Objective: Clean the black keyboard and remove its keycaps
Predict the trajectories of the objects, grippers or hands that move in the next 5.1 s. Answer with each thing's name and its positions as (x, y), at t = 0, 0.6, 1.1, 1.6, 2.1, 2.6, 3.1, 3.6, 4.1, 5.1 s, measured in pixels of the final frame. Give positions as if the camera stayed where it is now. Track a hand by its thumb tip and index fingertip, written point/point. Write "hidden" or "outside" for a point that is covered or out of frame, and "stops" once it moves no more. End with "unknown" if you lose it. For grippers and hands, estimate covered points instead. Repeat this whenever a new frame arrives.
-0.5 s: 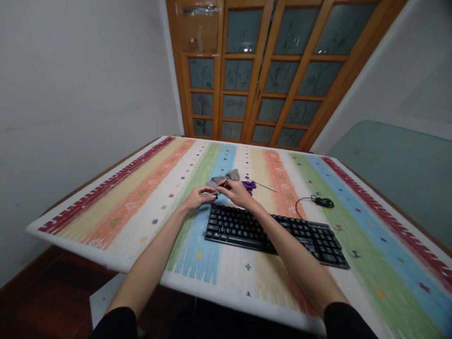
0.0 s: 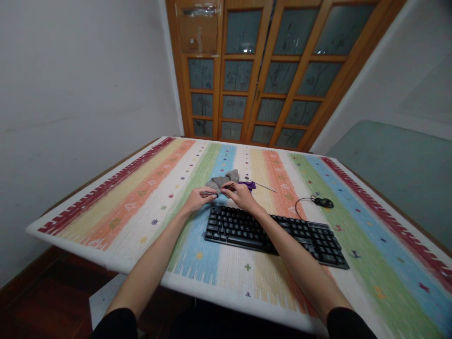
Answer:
black keyboard: (275, 234) (275, 234) (275, 234) (275, 234) (275, 234) (275, 234) (275, 234) (276, 236) (277, 246) (277, 252)
wire keycap puller: (227, 187) (231, 192) (232, 196) (229, 195) (231, 195) (231, 196) (231, 196) (232, 199) (232, 206) (226, 206)
left hand: (217, 198)/(217, 194) (214, 200)/(217, 199) (216, 201)/(218, 199) (214, 201)/(217, 198) (216, 199)/(218, 196) (216, 200)/(218, 196) (213, 205)/(219, 197) (219, 249)/(223, 203) (216, 260)/(221, 213) (224, 224)/(224, 215)
right hand: (221, 190)/(221, 190) (226, 195)/(227, 199) (227, 200)/(229, 203) (223, 200)/(226, 203) (225, 199)/(226, 200) (224, 199)/(226, 201) (223, 201)/(226, 203) (225, 203)/(227, 204) (224, 211)/(226, 212) (218, 212)/(221, 214)

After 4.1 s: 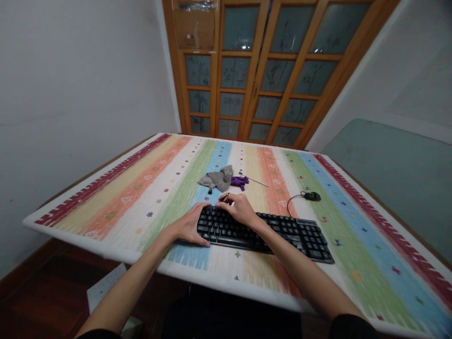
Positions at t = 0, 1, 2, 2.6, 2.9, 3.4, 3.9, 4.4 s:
wire keycap puller: (223, 198) (218, 198) (219, 198) (221, 202) (217, 202) (214, 196) (216, 194) (218, 192)
left hand: (208, 248)/(213, 205) (216, 216)/(216, 207) (212, 211)/(214, 207) (206, 209)/(213, 206) (207, 208)/(213, 207) (209, 208)/(213, 205) (211, 210)/(213, 209) (214, 209)/(214, 207)
right hand: (216, 203)/(218, 204) (210, 203)/(213, 206) (212, 203)/(214, 204) (214, 206)/(215, 209) (210, 207)/(212, 209) (208, 198)/(213, 201) (210, 193)/(215, 202) (213, 195)/(216, 198)

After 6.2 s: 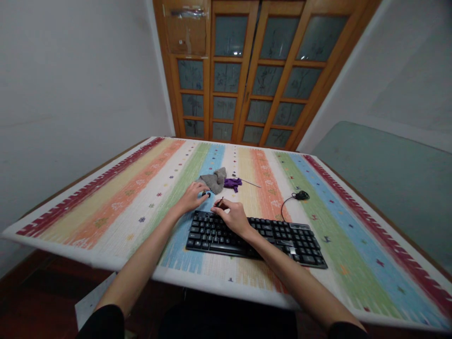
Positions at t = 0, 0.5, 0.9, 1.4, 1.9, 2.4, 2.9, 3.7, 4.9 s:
wire keycap puller: (219, 203) (212, 207) (214, 198) (217, 197) (220, 196) (230, 196) (232, 197) (227, 202) (218, 202)
black keycap: hidden hidden hidden hidden (214, 210) (216, 203) (215, 194) stops
left hand: (208, 196)/(211, 193) (209, 210)/(212, 210) (207, 211)/(211, 211) (208, 212)/(212, 211) (214, 214)/(214, 212) (214, 206)/(215, 201) (214, 196)/(217, 194) (212, 197)/(215, 192) (211, 212)/(213, 214)
right hand: (212, 207)/(213, 210) (206, 212)/(208, 211) (206, 200)/(210, 204) (211, 195)/(215, 204) (214, 198)/(216, 202) (224, 198)/(225, 198) (227, 199)/(227, 200) (220, 206)/(221, 207) (212, 207)/(216, 208)

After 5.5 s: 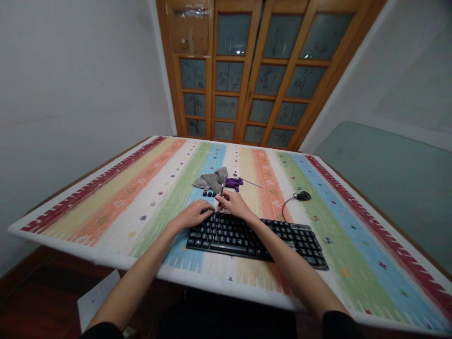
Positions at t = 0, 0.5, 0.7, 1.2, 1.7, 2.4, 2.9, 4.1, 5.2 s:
wire keycap puller: (221, 195) (226, 192) (231, 187) (244, 184) (239, 196) (232, 203) (232, 204) (227, 197) (239, 195)
black keycap: hidden (219, 207) (221, 203) (225, 201) (221, 194) hidden hidden (220, 196) (220, 196)
left hand: (213, 212)/(215, 214) (220, 213)/(222, 203) (222, 209)/(222, 199) (225, 206)/(227, 201) (221, 197)/(222, 194) (220, 198)/(222, 197) (220, 197)/(221, 196) (217, 211)/(218, 212) (228, 211)/(227, 209)
right hand: (214, 196)/(218, 204) (221, 192)/(222, 196) (226, 191)/(225, 193) (239, 186)/(237, 186) (233, 200)/(234, 199) (226, 208)/(227, 209) (226, 209)/(227, 210) (219, 198)/(224, 204) (234, 199)/(235, 200)

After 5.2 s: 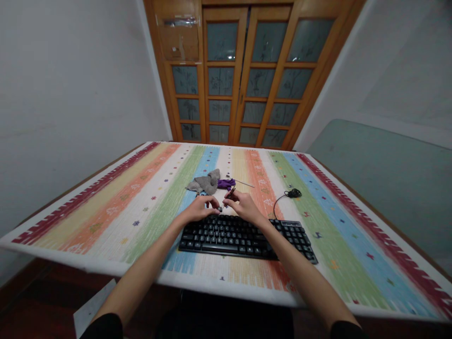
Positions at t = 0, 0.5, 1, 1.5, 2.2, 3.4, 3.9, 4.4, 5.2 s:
wire keycap puller: (229, 196) (232, 202) (230, 209) (224, 201) (226, 197) (237, 204) (236, 206) (227, 205) (229, 198)
black keycap: (220, 209) (217, 198) stops
left hand: (219, 212)/(218, 210) (217, 202)/(218, 199) (216, 201)/(216, 198) (215, 200)/(216, 196) (218, 214)/(219, 215) (223, 203)/(224, 200) (222, 202)/(221, 200) (221, 200)/(220, 199) (225, 216)/(226, 215)
right hand: (224, 200)/(225, 201) (226, 210)/(227, 209) (223, 213)/(226, 213) (219, 208)/(221, 207) (219, 200)/(224, 204) (231, 210)/(231, 209) (230, 212)/(231, 211) (224, 213)/(224, 211) (225, 201)/(228, 205)

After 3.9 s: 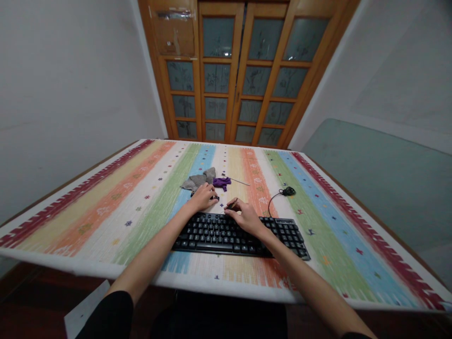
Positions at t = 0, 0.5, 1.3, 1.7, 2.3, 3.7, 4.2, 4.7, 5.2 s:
wire keycap puller: (231, 204) (222, 204) (224, 196) (228, 195) (231, 197) (240, 205) (238, 206) (235, 209) (230, 200)
black keycap: hidden hidden hidden (224, 212) (225, 211) (219, 197) stops
left hand: (217, 201)/(217, 199) (216, 199)/(215, 198) (220, 214)/(221, 214) (223, 217)/(223, 214) (224, 214)/(222, 212) (219, 199)/(219, 198) stops
right hand: (225, 211)/(226, 209) (218, 212)/(218, 209) (220, 200)/(223, 204) (223, 199)/(225, 202) (228, 202)/(227, 203) (235, 210)/(234, 210) (233, 212)/(232, 211) (229, 214)/(229, 213) (225, 207)/(225, 206)

